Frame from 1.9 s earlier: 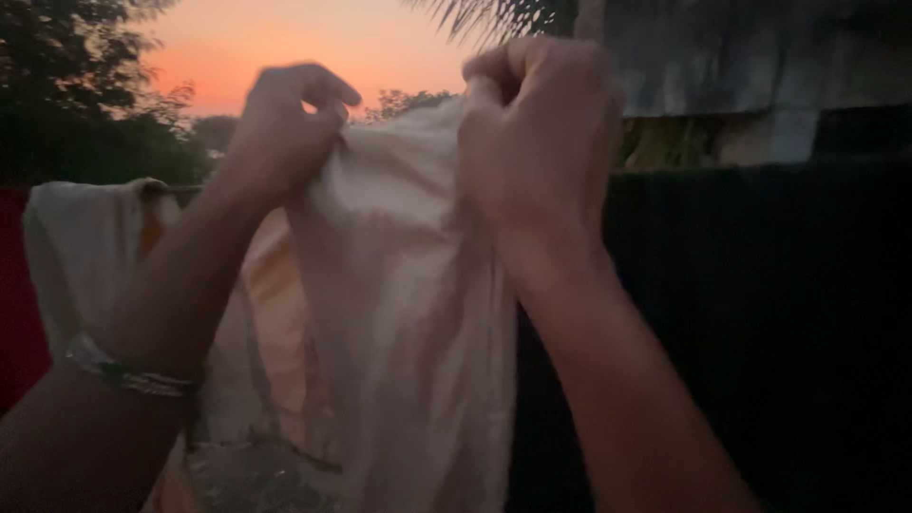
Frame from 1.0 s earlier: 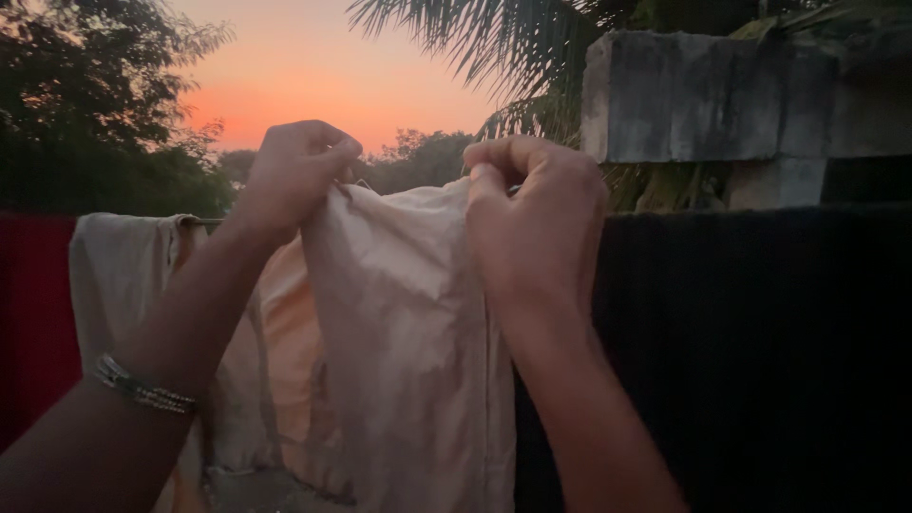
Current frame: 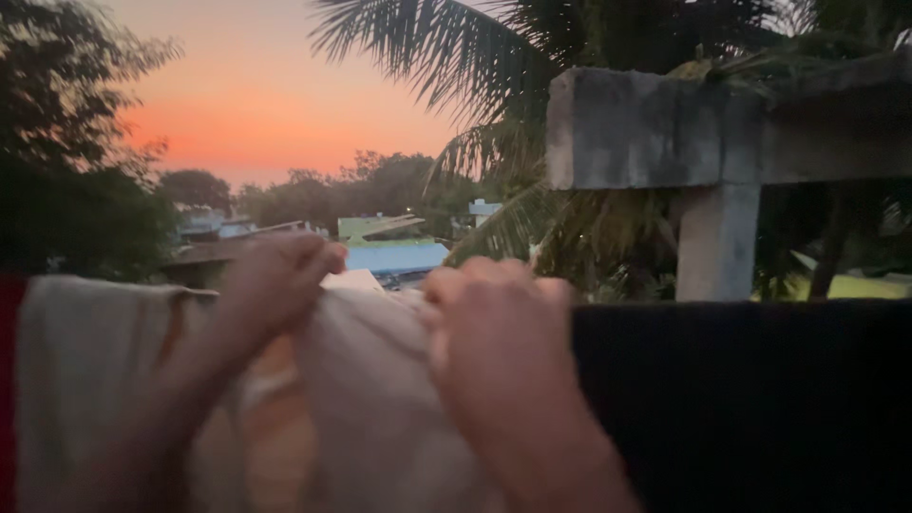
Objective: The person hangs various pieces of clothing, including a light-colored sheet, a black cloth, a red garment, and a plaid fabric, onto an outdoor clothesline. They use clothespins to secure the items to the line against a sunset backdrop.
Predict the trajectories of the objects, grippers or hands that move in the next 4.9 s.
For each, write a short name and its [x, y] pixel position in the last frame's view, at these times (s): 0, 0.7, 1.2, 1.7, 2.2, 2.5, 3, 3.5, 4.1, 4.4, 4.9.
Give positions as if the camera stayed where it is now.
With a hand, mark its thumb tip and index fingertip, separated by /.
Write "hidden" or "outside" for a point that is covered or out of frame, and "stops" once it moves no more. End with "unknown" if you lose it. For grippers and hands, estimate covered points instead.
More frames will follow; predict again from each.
beige trousers: [306, 399] [293, 397] [287, 388] [293, 387] [303, 402] [309, 407] [306, 404] [309, 439] [324, 410] [340, 407] [345, 410]
left hand: [339, 252]/[332, 264] [248, 286]/[248, 272] [257, 265]/[245, 249] [261, 267]/[268, 252] [271, 278]/[284, 272] [262, 287]/[267, 288] [288, 280]/[294, 277] [242, 265]/[258, 258] [209, 266]/[210, 264] [194, 280]/[184, 267] [169, 261]/[113, 244]
right hand: [422, 310]/[425, 301] [380, 299]/[386, 291] [379, 287]/[387, 270] [354, 282]/[362, 275] [288, 292]/[294, 278] [305, 294]/[301, 291] [309, 294]/[328, 302] [322, 302]/[323, 285] [310, 298]/[308, 290] [313, 295]/[316, 288] [316, 293]/[318, 288]

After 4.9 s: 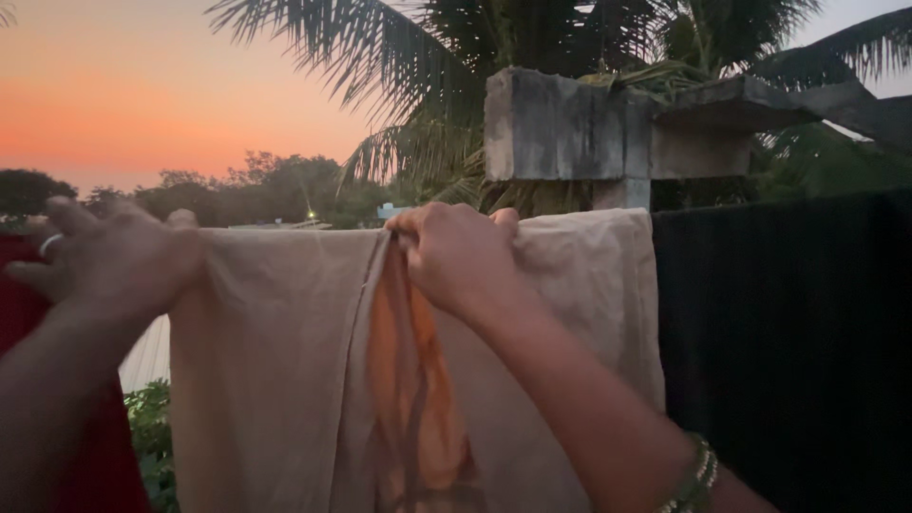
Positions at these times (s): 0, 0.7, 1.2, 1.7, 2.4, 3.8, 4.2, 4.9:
beige trousers: [413, 363] [409, 374] [417, 376] [397, 350] [425, 328] [489, 369] [574, 344] [574, 344]
black garment: [787, 349] [787, 349] [787, 349] [787, 349] [787, 349] outside outside [883, 342]
left hand: [176, 217]/[89, 199] [307, 231]/[292, 235] [358, 245]/[353, 246] [347, 260]/[342, 267] [438, 240]/[433, 238] [493, 243]/[483, 237] [649, 226]/[636, 206] [616, 244]/[593, 232]
right hand: [403, 233]/[392, 232] [405, 230]/[394, 228] [413, 247]/[397, 244] [414, 268]/[384, 256] [454, 221]/[445, 217] [685, 228]/[662, 213] [740, 223]/[711, 207] outside/[881, 196]

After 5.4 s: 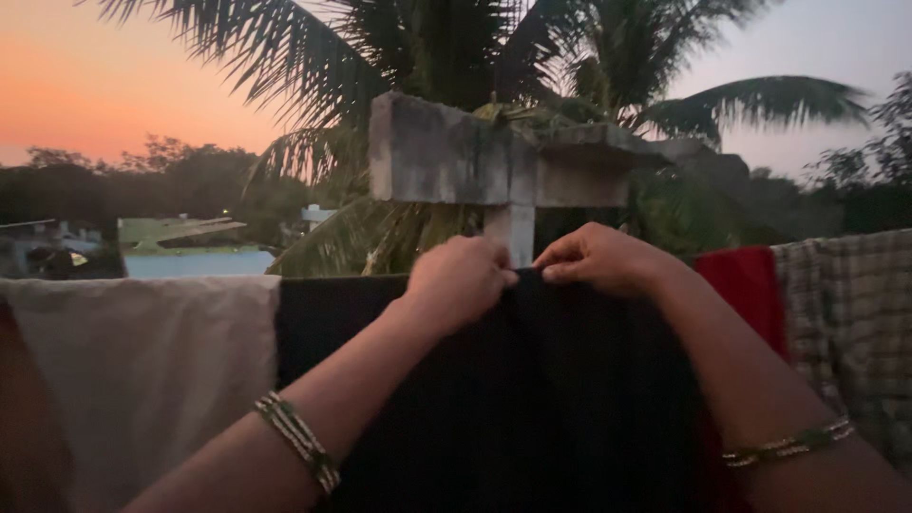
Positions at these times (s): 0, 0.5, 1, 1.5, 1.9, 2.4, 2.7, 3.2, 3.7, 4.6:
black garment: [492, 392] [476, 403] [472, 405] [467, 396] [494, 408] [475, 392] [549, 370] stops
red garment: [741, 306] [741, 306] [750, 417] [757, 416] [780, 421] [761, 416] [770, 401] [769, 393] [751, 407] [769, 378]
plaid shirt: [848, 335] [848, 335] [848, 335] [848, 335] [848, 335] [848, 335] [848, 335] [848, 335] [848, 335] outside
left hand: [514, 278]/[502, 271] [491, 274]/[484, 269] [478, 254]/[457, 267] [545, 280]/[537, 277] [616, 292]/[607, 270] [672, 282]/[662, 272] [724, 259]/[704, 254] [694, 259]/[668, 267] [695, 255]/[687, 260] [763, 257]/[749, 252]
right hand: [549, 276]/[539, 267] [649, 269]/[634, 259] [671, 261]/[655, 254] [678, 265]/[661, 257] [687, 255]/[671, 250] [712, 259]/[699, 262] [734, 251]/[714, 240] [753, 254]/[737, 245] [765, 255]/[749, 247] [776, 253]/[760, 250]

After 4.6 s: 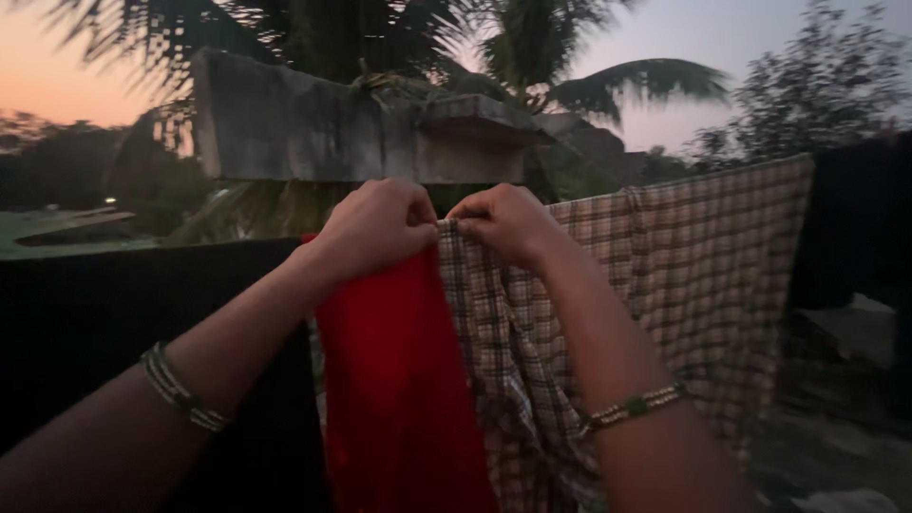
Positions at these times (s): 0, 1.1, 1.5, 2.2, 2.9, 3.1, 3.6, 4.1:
red garment: [396, 378] [411, 369] [392, 325] stops
plaid shirt: [627, 328] [670, 302] [604, 284] [594, 254] [588, 264] [579, 269] [612, 282] [654, 280]
left hand: [430, 230]/[426, 224] [461, 222]/[446, 219] [455, 225]/[436, 228] [457, 231]/[442, 227] [446, 237]/[434, 236] [445, 237]/[437, 235] [440, 227]/[439, 231] [487, 214]/[477, 218]
right hand: [459, 224]/[453, 221] [486, 224]/[474, 215] [485, 228]/[474, 223] [497, 226]/[483, 221] [512, 224]/[499, 215] [511, 222]/[497, 212] [528, 218]/[516, 209] [547, 209]/[535, 204]

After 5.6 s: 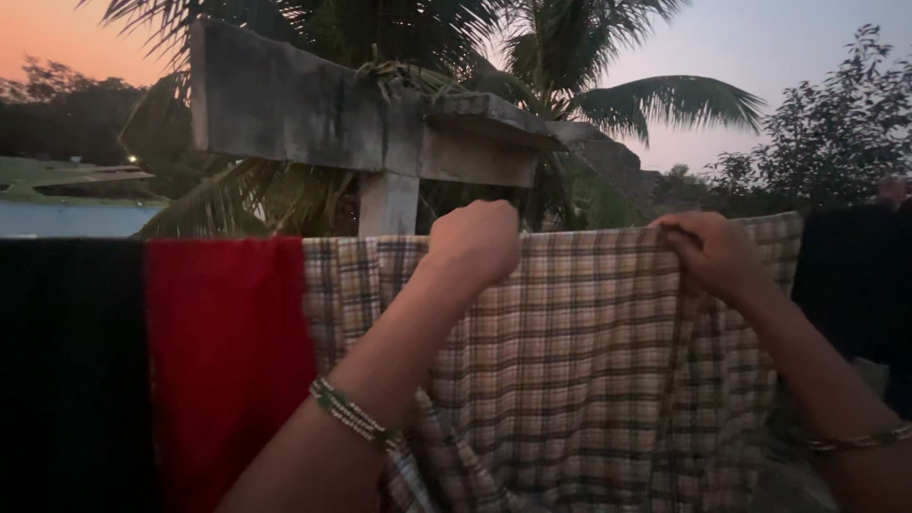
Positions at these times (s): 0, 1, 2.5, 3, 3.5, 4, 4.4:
plaid shirt: [556, 363] [529, 359] [459, 346] [456, 345] [451, 343] [454, 345] [481, 343]
pink clothespin: [892, 192] [892, 192] [872, 184] [895, 182] [850, 167] [644, 215] [623, 206]
left hand: [496, 243]/[499, 244] [579, 230]/[574, 234] [633, 220]/[627, 226] [632, 220]/[627, 229] [623, 227]/[618, 231] [594, 220]/[577, 224] [548, 218]/[530, 211]
right hand: [665, 232]/[656, 222] [738, 219]/[725, 204] [850, 181]/[863, 173] [878, 193]/[875, 185] [838, 168]/[839, 163] [638, 205]/[620, 200] [606, 205]/[581, 177]

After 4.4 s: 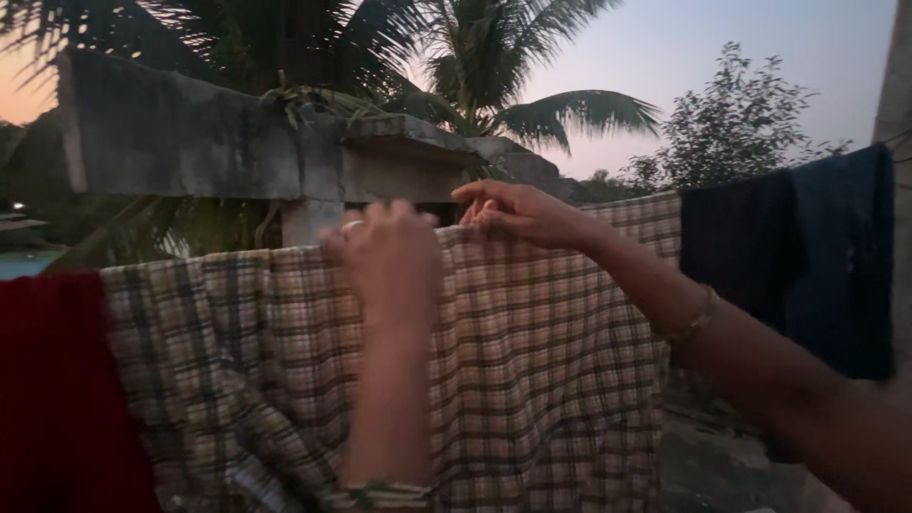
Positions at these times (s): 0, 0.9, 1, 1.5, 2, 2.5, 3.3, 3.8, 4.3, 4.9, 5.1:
red garment: [64, 399] [64, 399] [64, 399] [57, 436] [11, 439] outside outside outside outside stops
plaid shirt: [406, 363] [476, 352] [485, 352] [499, 358] [467, 358] [426, 351] stops
pink clothespin: [477, 217] [454, 216] [450, 215] [435, 215] [435, 215] [435, 215] [435, 215] hidden hidden hidden hidden
left hand: [423, 234]/[405, 228] [240, 240]/[195, 240] [237, 239]/[181, 245] [234, 253]/[189, 272] [130, 245]/[119, 246] [98, 265]/[73, 266] outside outside outside outside outside
right hand: [477, 216]/[454, 191] [407, 240]/[391, 230] [386, 244]/[371, 233] [284, 265]/[274, 256] [248, 237]/[248, 230] [128, 274]/[121, 266] [74, 266]/[63, 263] outside outside outside outside

